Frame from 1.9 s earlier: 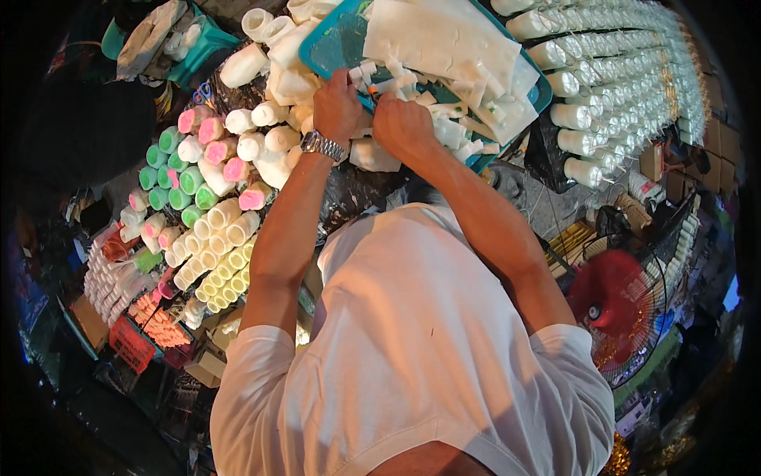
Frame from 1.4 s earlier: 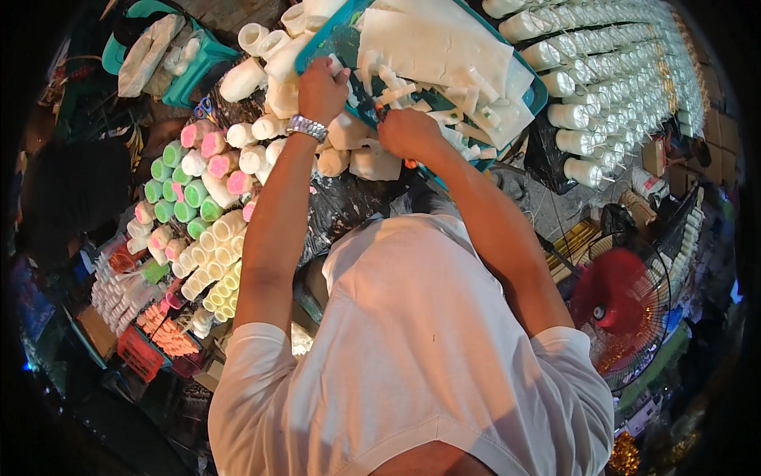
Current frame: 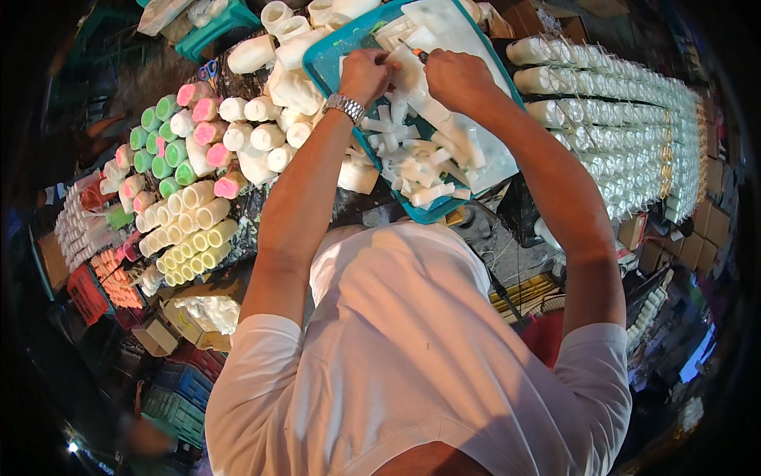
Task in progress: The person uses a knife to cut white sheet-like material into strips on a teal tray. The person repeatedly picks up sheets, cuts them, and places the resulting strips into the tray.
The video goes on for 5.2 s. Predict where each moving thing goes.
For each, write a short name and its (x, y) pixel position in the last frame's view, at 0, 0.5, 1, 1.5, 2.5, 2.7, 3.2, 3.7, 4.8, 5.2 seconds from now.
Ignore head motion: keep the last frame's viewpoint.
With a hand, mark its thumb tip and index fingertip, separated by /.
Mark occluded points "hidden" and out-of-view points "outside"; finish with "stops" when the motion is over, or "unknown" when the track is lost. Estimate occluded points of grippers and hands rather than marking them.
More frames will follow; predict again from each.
orange and black utility knife: (419, 54) (430, 61) (447, 92) (461, 118) (388, 129) (344, 113) (381, 85) (363, 72) (360, 62) (362, 78)
long white wax strip: (410, 77) (406, 64) (408, 67) (412, 63) (339, 70) (311, 43) (343, 54) (350, 54) (347, 53) (339, 62)
left hand: (398, 64)/(392, 57) (396, 43)/(389, 42) (396, 39)/(389, 30) (404, 33)/(397, 23) (328, 85)/(320, 72) (310, 60)/(300, 47) (327, 62)/(331, 47) (337, 65)/(333, 52) (337, 63)/(330, 51) (327, 76)/(321, 60)
right hand: (435, 72)/(438, 71) (446, 84)/(451, 82) (458, 109)/(465, 111) (476, 139)/(482, 139) (385, 151)/(401, 152) (356, 134)/(365, 133) (375, 103)/(386, 110) (358, 91)/(370, 94) (357, 89)/(367, 95) (363, 95)/(371, 100)

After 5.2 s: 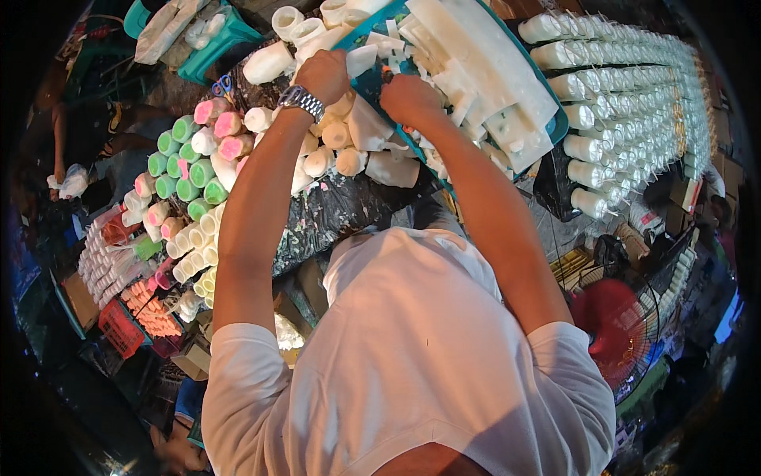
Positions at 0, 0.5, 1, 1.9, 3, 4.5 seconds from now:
orange and black utility knife: (386, 73) (386, 80) (376, 83) (421, 101) (492, 126) (499, 76)
long white wax strip: (360, 59) (354, 55) (352, 66) (368, 31) hidden hidden
wide white wax strip: hidden hidden hidden (474, 78) (462, 65) (469, 69)
left hand: (350, 75)/(341, 60) (354, 70)/(343, 60) (350, 72)/(346, 60) (368, 48)/(367, 35) (421, 74)/(416, 56) (444, 80)/(433, 69)
right hand: (391, 89)/(398, 93) (387, 101)/(394, 103) (381, 103)/(390, 104) (424, 121)/(436, 129) (485, 143)/(497, 150) (493, 95)/(505, 103)

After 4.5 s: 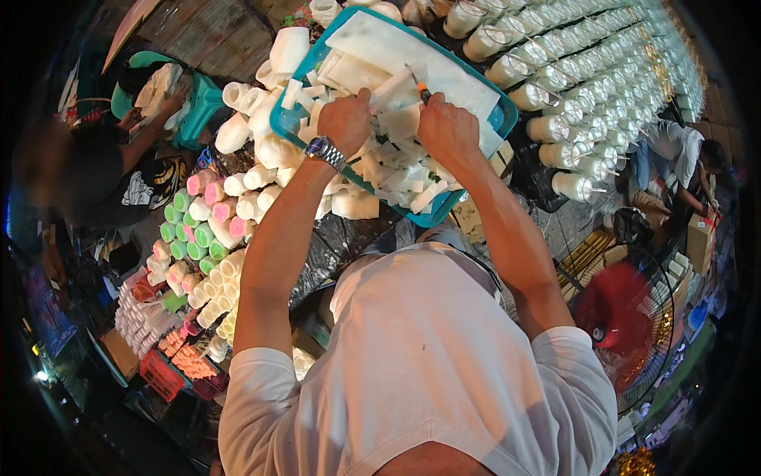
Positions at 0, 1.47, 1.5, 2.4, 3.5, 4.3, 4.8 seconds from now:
orange and black utility knife: (422, 89) (408, 102) (402, 100) (387, 106) (394, 118) (340, 135) (344, 136)
wide white wax strip: (394, 93) (379, 97) (378, 98) (368, 106) (365, 105) (314, 126) (286, 129)
left hand: (375, 111)/(362, 105) (369, 116)/(358, 103) (370, 116)/(359, 103) (365, 119)/(356, 109) (361, 113)/(353, 105) (321, 130)/(313, 118) (289, 135)/(281, 124)
right hand: (421, 111)/(436, 114) (411, 129)/(422, 133) (409, 129)/(420, 133) (399, 133)/(409, 132) (396, 136)/(409, 136) (346, 155)/(364, 154) (347, 153)/(363, 148)

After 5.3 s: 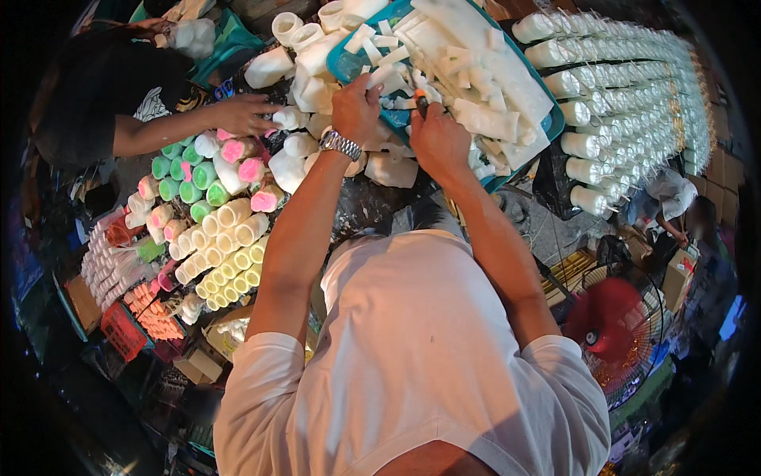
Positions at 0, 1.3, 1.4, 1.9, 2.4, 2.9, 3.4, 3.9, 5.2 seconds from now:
orange and black utility knife: (420, 98) (405, 99) (405, 97) (394, 104) (401, 106) (385, 98) (387, 110) (428, 125) (526, 125)
wide white wax strip: (380, 77) (371, 78) (383, 82) (378, 81) (362, 77) (368, 85) (371, 86) (366, 35) hidden
left hand: (380, 87)/(375, 78) (365, 84)/(359, 74) (373, 88)/(370, 77) (372, 89)/(370, 78) (360, 80)/(353, 71) (364, 86)/(362, 80) (368, 89)/(363, 83) (381, 69)/(379, 46) (480, 138)/(477, 116)
right hand: (413, 115)/(430, 118) (403, 121)/(415, 122) (401, 119)/(417, 120) (399, 127)/(409, 122) (402, 126)/(413, 128) (387, 118)/(403, 117) (396, 134)/(402, 130) (430, 147)/(442, 149) (512, 139)/(519, 143)

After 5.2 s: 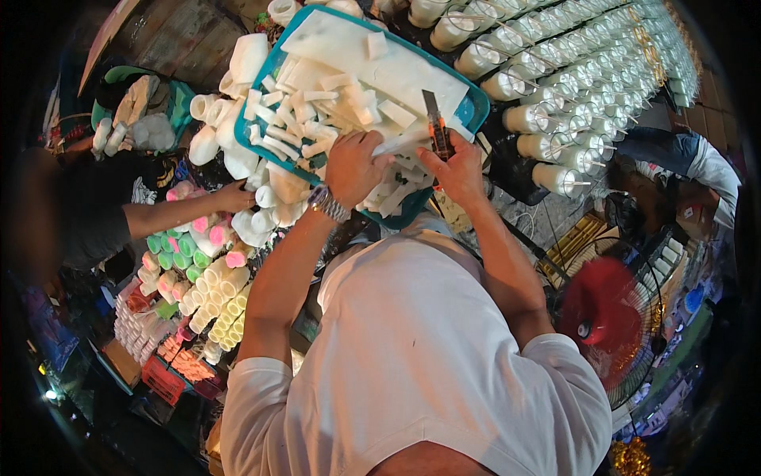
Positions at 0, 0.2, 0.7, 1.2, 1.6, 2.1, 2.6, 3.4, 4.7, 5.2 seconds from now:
orange and black utility knife: (438, 126) (454, 120) (420, 148) (427, 147) (413, 151) (418, 149) (409, 144) (403, 150) (356, 127) (453, 122)
short white wax slab: (402, 140) (384, 140) (401, 137) (396, 135) (396, 137) (379, 130) (383, 127) (379, 126) (317, 139) (296, 148)
left hand: (390, 158)/(379, 138) (376, 154)/(366, 142) (395, 140)/(383, 138) (389, 142)/(379, 134) (394, 142)/(383, 141) (380, 136)/(376, 126) (390, 134)/(385, 123) (376, 134)/(375, 124) (326, 165)/(310, 144) (312, 165)/(287, 141)
right hand: (422, 148)/(437, 147) (436, 142)/(448, 144) (420, 167)/(431, 168) (428, 166)/(441, 169) (415, 170)/(426, 173) (420, 167)/(434, 170) (410, 165)/(423, 171) (403, 175)/(418, 177) (358, 151)/(367, 123) (432, 145)/(444, 124)

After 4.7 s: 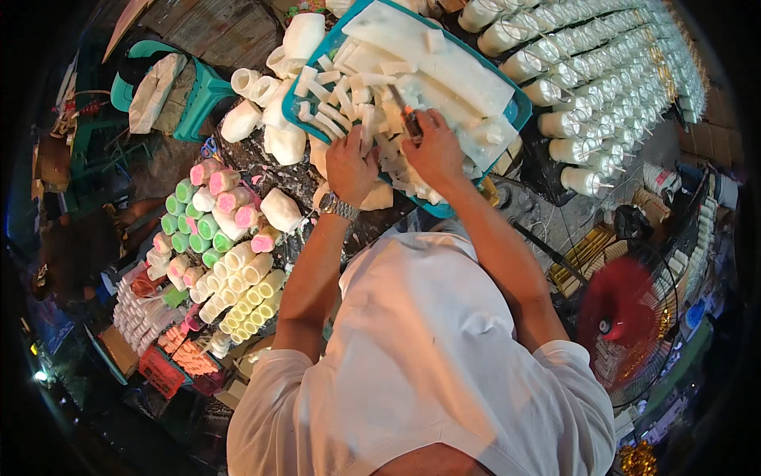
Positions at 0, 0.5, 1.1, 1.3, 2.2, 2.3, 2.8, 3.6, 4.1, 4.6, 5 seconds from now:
orange and black utility knife: (408, 115) (501, 119) (413, 128) (487, 121) (517, 87) (513, 99) (518, 169) (469, 100) (418, 114) (499, 103) (512, 97)
short white wax slab: (366, 124) (345, 130) (338, 121) hidden hidden hidden hidden hidden hidden hidden hidden
large white wax sheet: (430, 56) (430, 56) (430, 56) (430, 56) (442, 59) (441, 63) (453, 92) (447, 84) (459, 77) (459, 76) (474, 86)
left hand: (373, 150)/(359, 127) (360, 148)/(337, 121) (358, 154)/(345, 126) (377, 152)/(366, 125) (450, 53)/(443, 31) (435, 58)/(433, 39) (421, 69)/(443, 51) (392, 82)/(388, 76) (389, 81)/(384, 75) (409, 76)/(409, 40) (424, 83)/(426, 65)
right hand: (409, 138)/(419, 112) (481, 138)/(492, 120) (424, 140)/(430, 130) (469, 134)/(483, 129) (489, 103)/(503, 106) (489, 111)/(504, 109) (500, 159)/(509, 150) (463, 113)/(477, 118) (415, 126)/(426, 125) (476, 116)/(494, 117) (487, 109)/(499, 102)

